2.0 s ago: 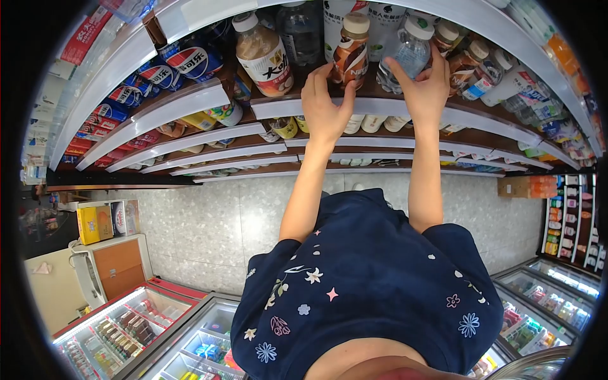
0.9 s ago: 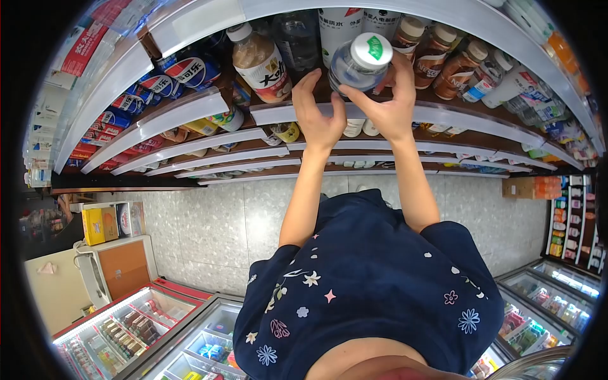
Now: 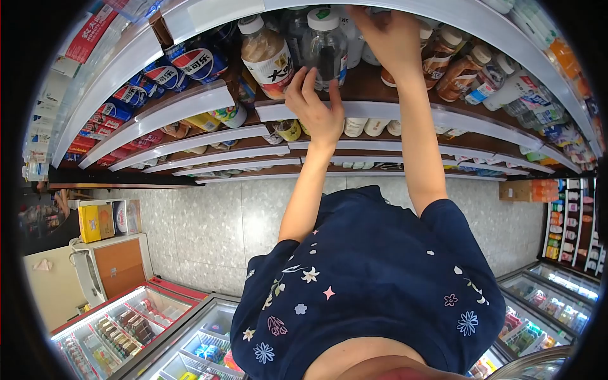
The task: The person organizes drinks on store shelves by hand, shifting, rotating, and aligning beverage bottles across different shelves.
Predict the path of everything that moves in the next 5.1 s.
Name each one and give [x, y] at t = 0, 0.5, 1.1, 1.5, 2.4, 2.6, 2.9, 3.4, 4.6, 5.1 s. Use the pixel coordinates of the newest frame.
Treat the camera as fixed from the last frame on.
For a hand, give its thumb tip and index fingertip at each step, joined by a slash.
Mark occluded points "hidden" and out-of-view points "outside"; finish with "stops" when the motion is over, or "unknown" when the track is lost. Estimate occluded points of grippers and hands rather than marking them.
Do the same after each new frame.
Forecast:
clear water bottle with blue label: [325, 49] [319, 53] [318, 53] [343, 45] [351, 44] stops
large white electrolyte drink bottle: [352, 40] [353, 36] [380, 62] [383, 64] [337, 48] [329, 44] [318, 49] stops
clear water bottle with blue label: [487, 80] [487, 80] [487, 80] [487, 80] [487, 80] [487, 80] [487, 80] [487, 80] [487, 80] [495, 90]
left hand: [336, 84]/[311, 69] [337, 85]/[304, 70] [330, 88]/[297, 67] [329, 83]/[318, 53] [333, 76]/[311, 61] [332, 78]/[309, 63] [325, 85]/[311, 71] [340, 121]/[338, 105] [460, 102]/[461, 88] [468, 95]/[469, 68]
right hand: [359, 11]/outside [352, 25]/[370, 10] [378, 78]/[415, 47] [376, 78]/[411, 47] [336, 46]/[362, 12] [323, 33]/[344, 2] [343, 37]/[366, 16] [415, 115]/[422, 111] [510, 96]/[520, 92] [491, 96]/[512, 82]

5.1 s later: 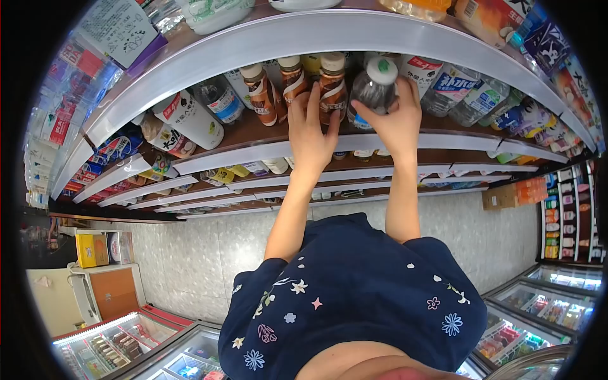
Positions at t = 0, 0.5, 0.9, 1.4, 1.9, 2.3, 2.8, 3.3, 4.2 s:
brown Nescafe coffee bottle: [332, 89] [363, 87] [375, 87] stops
clear water bottle with blue label: [371, 93] [395, 115] [350, 99] [337, 85] stops
amber tea bottle with white cap: hidden hidden hidden hidden hidden hidden hidden [385, 151] [402, 168]
left hand: [333, 113]/[317, 84] [347, 112]/[346, 86] [306, 128]/[308, 113] [289, 139]/[290, 130] [303, 151]/[304, 142] [302, 163]/[305, 158] [303, 177]/[305, 166] [371, 162]/[357, 143] [390, 154]/[378, 142]
right hand: [358, 103]/[389, 73] [382, 135]/[412, 97] [337, 120]/[367, 80] [337, 105]/[349, 85] [271, 171]/[271, 153] [167, 275]/[164, 268] [298, 195]/[300, 188] [392, 145]/[398, 136] [412, 181]/[418, 167]

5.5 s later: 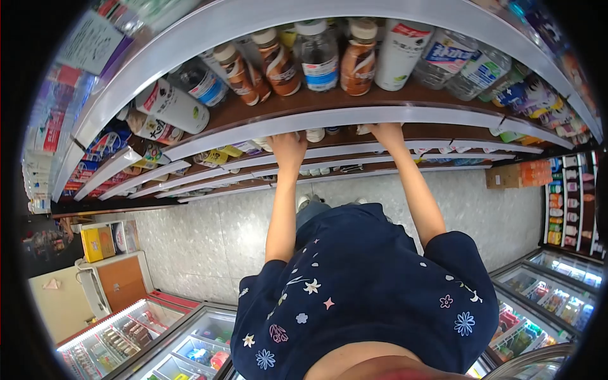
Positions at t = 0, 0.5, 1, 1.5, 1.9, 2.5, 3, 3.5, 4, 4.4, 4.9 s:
amber tea bottle with white cap: [367, 129] [392, 125] stops
white milk drink bottle: [314, 135] [311, 136] [308, 137] [328, 132] [338, 130] stops
dark blue bottle with blue cap: hidden [332, 132] [333, 132] [328, 174] [338, 157] [310, 133] hidden hidden hidden [284, 136] [284, 136]
white milk drink bottle: [288, 138] [288, 138] [288, 138] [288, 138] [288, 138] [293, 139] [298, 141] [304, 142] [287, 152] [279, 158] [304, 138]
left hand: [304, 129]/[295, 118] [314, 131]/[308, 119] [309, 144]/[293, 123] [333, 128]/[328, 118] [335, 119]/[331, 112] [283, 128]/[283, 122] [294, 151]/[291, 131] [310, 149]/[302, 129] [294, 157]/[278, 144] [285, 166]/[269, 152] [311, 142]/[294, 127]
right hand: [365, 120]/[371, 110] [328, 123]/[333, 115] [323, 131]/[331, 117] [322, 174]/[332, 161] [331, 165]/[339, 148] [309, 130]/[316, 117] [315, 167]/[321, 160] [333, 181]/[338, 174] [305, 118]/[306, 111] [276, 119]/[277, 111] [338, 155]/[342, 146]

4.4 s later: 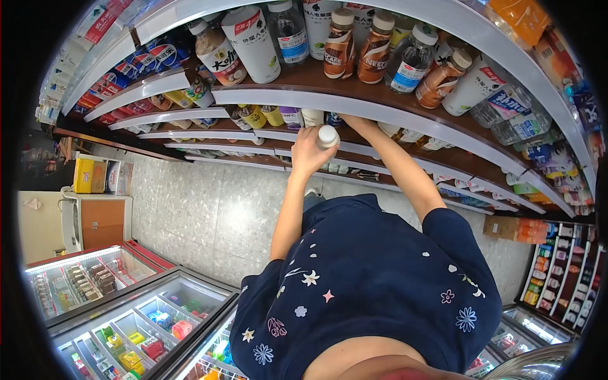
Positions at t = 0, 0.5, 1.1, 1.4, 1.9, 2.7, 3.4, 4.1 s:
white milk drink bottle: [326, 139] [355, 129] [368, 128] stops
left hand: [338, 147]/[325, 129] [368, 133]/[357, 114] [382, 123]/[377, 111] [384, 152]/[382, 146] [391, 189]/[387, 189] [380, 307]/[375, 306] outside [431, 333]/[434, 318]
right hand: [334, 102]/[337, 95] [385, 154]/[389, 148] [388, 194]/[391, 188] [388, 200]/[389, 194] [403, 237]/[406, 238] [384, 270]/[387, 267] [395, 280]/[398, 279] [397, 287]/[398, 288]

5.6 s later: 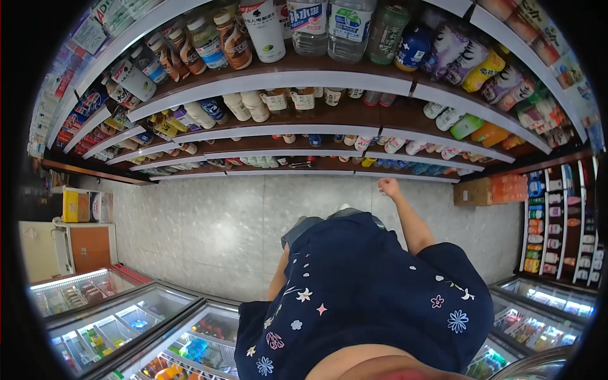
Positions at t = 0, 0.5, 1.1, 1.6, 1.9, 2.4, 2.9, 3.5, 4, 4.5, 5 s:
amber tea bottle with white cap: [303, 100] [303, 100] [303, 100] [304, 102] [305, 102] [313, 110] [328, 115] [357, 106] [353, 104] stops
bottle with red cap: [372, 99] [372, 99] [377, 102] [381, 105] [384, 106] [379, 112] [366, 145] [368, 145] [325, 116] [307, 106] [308, 107]
left hand: [293, 239]/[291, 245] [292, 226]/[288, 230] [277, 140]/[276, 141] [308, 93]/[303, 87] [311, 96]/[303, 89] [321, 113]/[306, 97] [339, 121]/[330, 104] [366, 100]/[357, 89] [313, 113]/[312, 110] [307, 111]/[299, 95] [313, 106]/[299, 88]
right hand: [378, 182]/[377, 183] [388, 125]/[390, 119] [371, 90]/[375, 86] [380, 93]/[389, 89] [376, 100]/[388, 99] [372, 112]/[384, 104] [364, 142]/[372, 131] [364, 146]/[372, 136] [321, 119]/[328, 105] [302, 99]/[311, 93] [341, 94]/[350, 95]

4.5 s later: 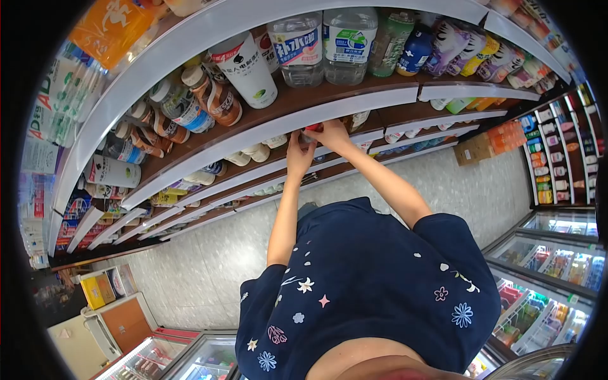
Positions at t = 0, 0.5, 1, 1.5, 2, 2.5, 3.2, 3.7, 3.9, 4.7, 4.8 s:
amber tea bottle with white cap: [356, 121] [353, 122] [354, 122] [375, 117] [398, 119] [388, 113] [338, 119] hidden hidden hidden hidden
clear bottle with white and orange cap: hidden hidden hidden hidden [352, 111] [374, 133] [368, 127] [364, 122] [373, 118] hidden hidden
left hand: [315, 142]/[299, 126] [318, 134]/[296, 119] [328, 126]/[310, 112] [346, 109]/[341, 100] [358, 115]/[347, 97] [378, 141]/[372, 123] unknown
right hand: [306, 131]/[312, 121] [346, 116]/[354, 113] [354, 110]/[364, 99] [385, 117]/[397, 113] [411, 122]/[421, 120] [392, 112]/[399, 103] [333, 104]/[332, 97] [384, 133]/[387, 134] [401, 165]/[404, 166] [390, 183]/[392, 184] [399, 177]/[400, 176]

